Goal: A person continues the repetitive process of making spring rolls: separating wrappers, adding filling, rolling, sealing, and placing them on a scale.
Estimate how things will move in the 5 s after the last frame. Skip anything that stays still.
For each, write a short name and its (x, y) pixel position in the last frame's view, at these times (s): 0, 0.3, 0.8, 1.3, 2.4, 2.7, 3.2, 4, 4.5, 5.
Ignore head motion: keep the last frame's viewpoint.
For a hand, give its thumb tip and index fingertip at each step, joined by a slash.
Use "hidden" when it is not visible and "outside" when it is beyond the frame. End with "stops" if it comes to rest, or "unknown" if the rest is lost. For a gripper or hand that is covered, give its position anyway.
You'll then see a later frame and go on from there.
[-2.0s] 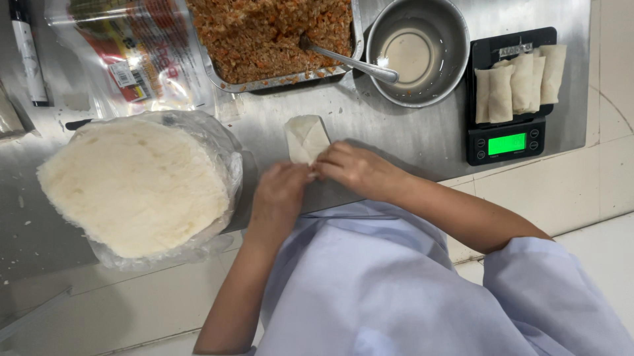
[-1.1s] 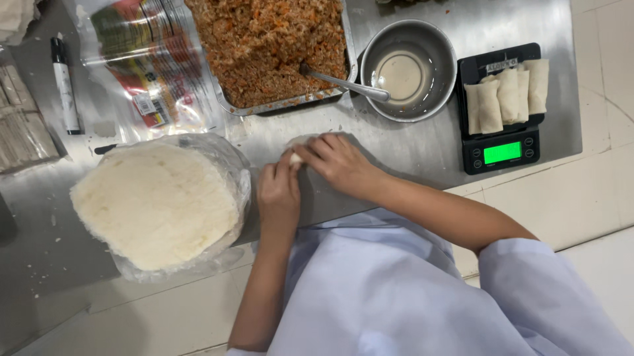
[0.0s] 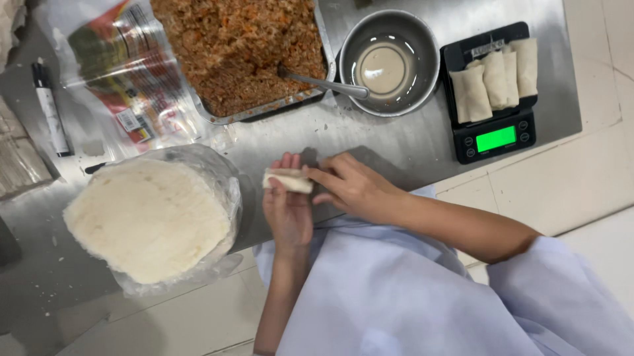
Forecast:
spring roll: (288, 181) (290, 184) (305, 196) (571, 70) (524, 77) stops
bunch of spring roll wrappers: (149, 220) (149, 220) (149, 220) (168, 211) (294, 192) (296, 189) (293, 188) (298, 196) (297, 208) (315, 205)
left hand: (272, 179)/(278, 161) (281, 198)/(278, 192) (301, 201)/(292, 194) (209, 193)/(191, 201) (267, 253)/(262, 233) (282, 253)/(263, 240) (282, 250)/(264, 237) (282, 238)/(263, 226) (265, 224)/(260, 218) (136, 207)/(140, 235)
right hand: (313, 195)/(306, 176) (300, 184)/(302, 186) (310, 194)/(308, 189) (557, 98)/(571, 84) (291, 219)/(287, 211) (275, 263)/(272, 246) (278, 250)/(277, 242) (296, 202)/(300, 199) (296, 206)/(289, 198) (376, 162)/(375, 135)

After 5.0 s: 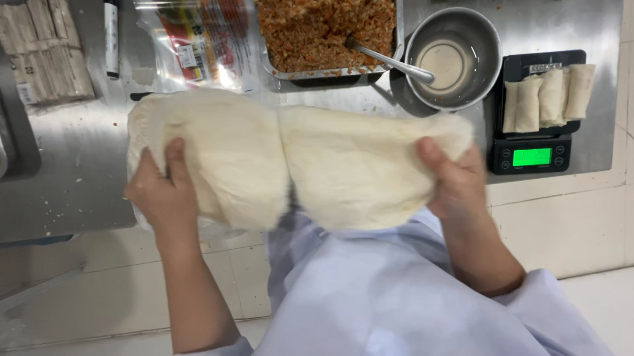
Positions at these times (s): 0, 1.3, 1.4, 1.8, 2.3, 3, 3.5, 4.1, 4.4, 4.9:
metal fork: (389, 61) (389, 61) (389, 61) (389, 61) (389, 61) (389, 61) (389, 61) (389, 61) (380, 61) (391, 45)
bunch of spring roll wrappers: (362, 168) (336, 157) (337, 156) (336, 156) (332, 165) (338, 161) (334, 153) (214, 125) (197, 156) (197, 156)
spring roll wrapper: hidden hidden hidden hidden hidden hidden hidden (196, 245) (248, 212) (370, 148)
left hand: (173, 141)/(168, 171) (288, 207)/(291, 201) (292, 209)/(295, 202) (309, 201)/(288, 190) (295, 209)/(277, 186) (311, 189)/(292, 171) (305, 171)/(294, 156) (160, 262)/(166, 248) (266, 238)/(259, 219) (340, 150)/(339, 131)
right hand: (426, 141)/(427, 117) (297, 209)/(299, 195) (298, 203)/(301, 193) (309, 195)/(307, 194) (329, 179)/(336, 174) (327, 180)/(318, 171) (342, 174)/(333, 165) (248, 194)/(222, 165) (370, 83)/(372, 72) (441, 45)/(419, 34)

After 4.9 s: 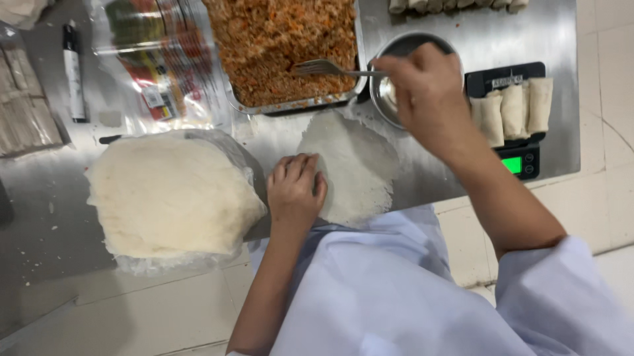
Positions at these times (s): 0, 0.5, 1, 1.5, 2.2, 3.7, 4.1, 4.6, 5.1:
metal fork: (355, 72) (354, 80) (354, 145) (395, 149) (368, 87) stops
spring roll wrapper: (347, 168) (333, 167) (318, 165) (321, 169) (324, 169) (307, 160) (306, 155) (298, 153) (320, 182)
left hand: (317, 174)/(314, 156) (295, 151)/(287, 132) (339, 216)/(329, 209) (342, 227)/(333, 215) (316, 213)/(309, 201) (312, 184)/(312, 179) (301, 178)/(302, 170) (290, 170)/(286, 154) (322, 177)/(329, 168)
right hand: (401, 72)/(379, 63) (366, 78)/(353, 77) (379, 137)/(375, 136) (421, 143)/(411, 143) (325, 203)/(324, 197) (317, 182)/(321, 174) (315, 168)/(317, 164) (306, 156)/(298, 146) (397, 136)/(407, 123)

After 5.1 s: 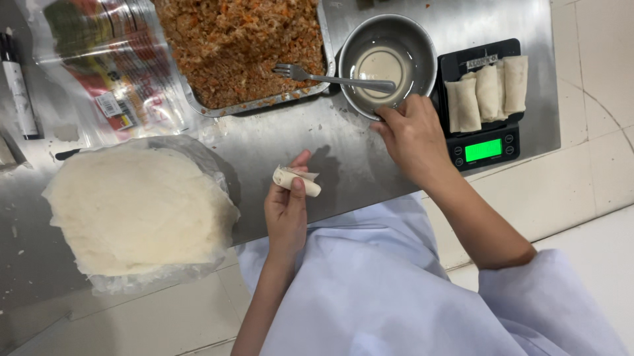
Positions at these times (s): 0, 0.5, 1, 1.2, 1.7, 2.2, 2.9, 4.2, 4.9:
bunch of spring roll wrappers: (139, 212) (139, 212) (139, 212) (139, 212) (142, 213) (209, 200) (283, 177) (304, 185) (300, 200)
spring roll wrapper: (296, 182) (265, 185) (277, 179) (274, 180) (467, 104) (510, 88) stops
left hand: (297, 177)/(305, 167) (256, 178)/(268, 158) (273, 190)/(266, 183) (275, 188)/(266, 179) (204, 179)/(182, 187) (176, 247)/(173, 225) (254, 234)/(248, 224) (274, 225)/(254, 209) (264, 211)/(255, 204)
right hand: (373, 128)/(382, 114) (310, 182)/(291, 170) (280, 172)/(283, 172) (279, 183)/(280, 177) (473, 131)/(474, 113) (394, 177)/(403, 151) (284, 165)/(281, 156) (277, 217)/(286, 217) (295, 192)/(290, 187)

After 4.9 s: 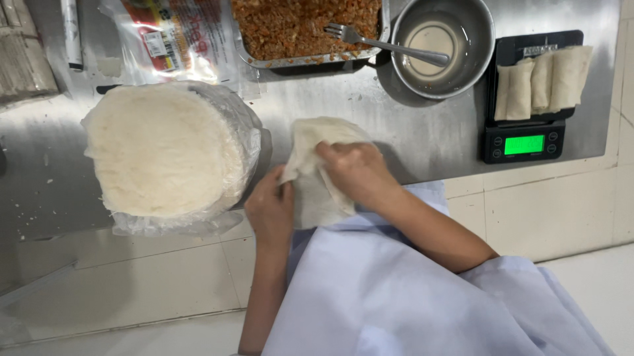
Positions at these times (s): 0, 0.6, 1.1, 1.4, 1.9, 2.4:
metal fork: (387, 46) (387, 46) (387, 46) (386, 40) (333, 32) (336, 40)
bunch of spring roll wrappers: (325, 174) (191, 164) (171, 158) stops
spring roll wrapper: hidden (447, 93) (321, 159) (352, 157) (326, 125) (320, 121)
left hand: (289, 179)/(281, 171) (143, 170)/(85, 161) (242, 153)/(289, 137) (322, 132)/(324, 126) (318, 137)/(322, 118) (331, 162)/(326, 152)
right hand: (325, 162)/(321, 156) (472, 97)/(465, 79) (361, 95)/(368, 69) (403, 39)/(409, 43) (366, 20)/(342, 26) (359, 38)/(342, 37)

